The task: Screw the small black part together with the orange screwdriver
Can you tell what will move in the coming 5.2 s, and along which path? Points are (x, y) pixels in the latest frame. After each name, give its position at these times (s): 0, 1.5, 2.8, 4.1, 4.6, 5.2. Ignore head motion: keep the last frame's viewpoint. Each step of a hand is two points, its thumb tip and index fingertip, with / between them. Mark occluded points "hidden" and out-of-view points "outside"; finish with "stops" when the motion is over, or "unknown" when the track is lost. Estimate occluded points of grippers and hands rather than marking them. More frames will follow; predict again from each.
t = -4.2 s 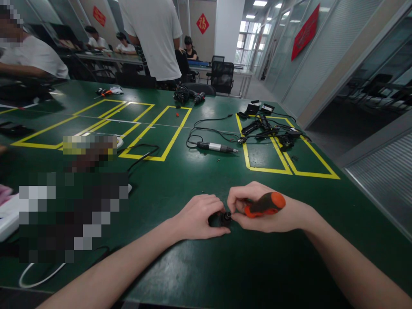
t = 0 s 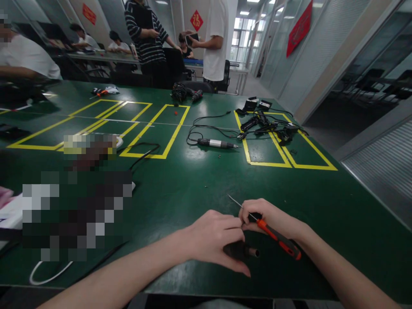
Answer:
orange and black screwdriver: (269, 231) (251, 169) (255, 181) (244, 182) (220, 206) (253, 183)
small black part: (241, 250) (244, 243) (221, 204) (220, 205) (224, 209) (219, 205)
left hand: (253, 283)/(236, 245) (254, 274)/(239, 238) (227, 218)/(230, 206) (225, 216)/(229, 207) stops
right hand: (241, 228)/(247, 229) (251, 166)/(257, 165) (232, 200)/(232, 211) (229, 198)/(217, 196) (231, 201)/(217, 198) (233, 198)/(234, 214)

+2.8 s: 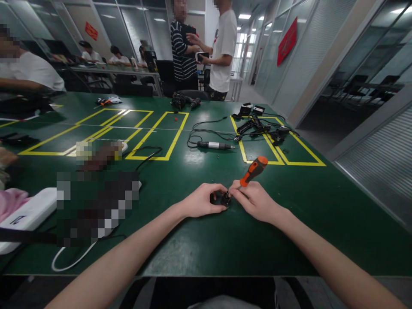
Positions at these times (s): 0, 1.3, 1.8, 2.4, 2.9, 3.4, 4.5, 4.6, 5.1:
orange and black screwdriver: (250, 174) (240, 175) (220, 197) (248, 175) (248, 180) (245, 177) (232, 187) (229, 181) hidden
small black part: (220, 198) (219, 199) (223, 203) (219, 198) (219, 198) (219, 199) (231, 201) (232, 201) (228, 201)
left hand: (227, 210)/(229, 199) (225, 209)/(228, 201) (225, 209)/(226, 202) (227, 210)/(226, 202) (228, 211)/(226, 202) (229, 211)/(225, 202) (245, 183)/(252, 179) (237, 176)/(252, 173) (233, 171)/(251, 162)
right hand: (230, 191)/(230, 202) (227, 189)/(217, 189) (229, 191)/(216, 190) (231, 189)/(232, 204) (229, 192)/(230, 206) (227, 191)/(227, 204) (226, 208)/(222, 199) (223, 208)/(221, 198) (222, 209)/(218, 198)

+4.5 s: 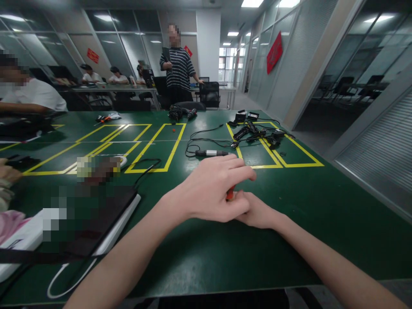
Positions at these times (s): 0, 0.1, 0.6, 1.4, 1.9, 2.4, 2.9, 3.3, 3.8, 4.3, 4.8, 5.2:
orange and black screwdriver: (230, 194) (226, 188) hidden hidden (219, 188) (219, 185) (219, 188) (219, 186) (219, 188) (219, 190) (222, 187) (217, 186)
left hand: (242, 189)/(249, 185) (234, 182)/(248, 178) (230, 178)/(247, 168) (226, 181)/(244, 171) (227, 185)/(248, 162) (224, 181)/(250, 161) (226, 184)/(249, 164) (227, 182)/(251, 163) (226, 182)/(249, 165) (225, 185)/(249, 167) (226, 188)/(252, 168) (225, 189)/(247, 168)

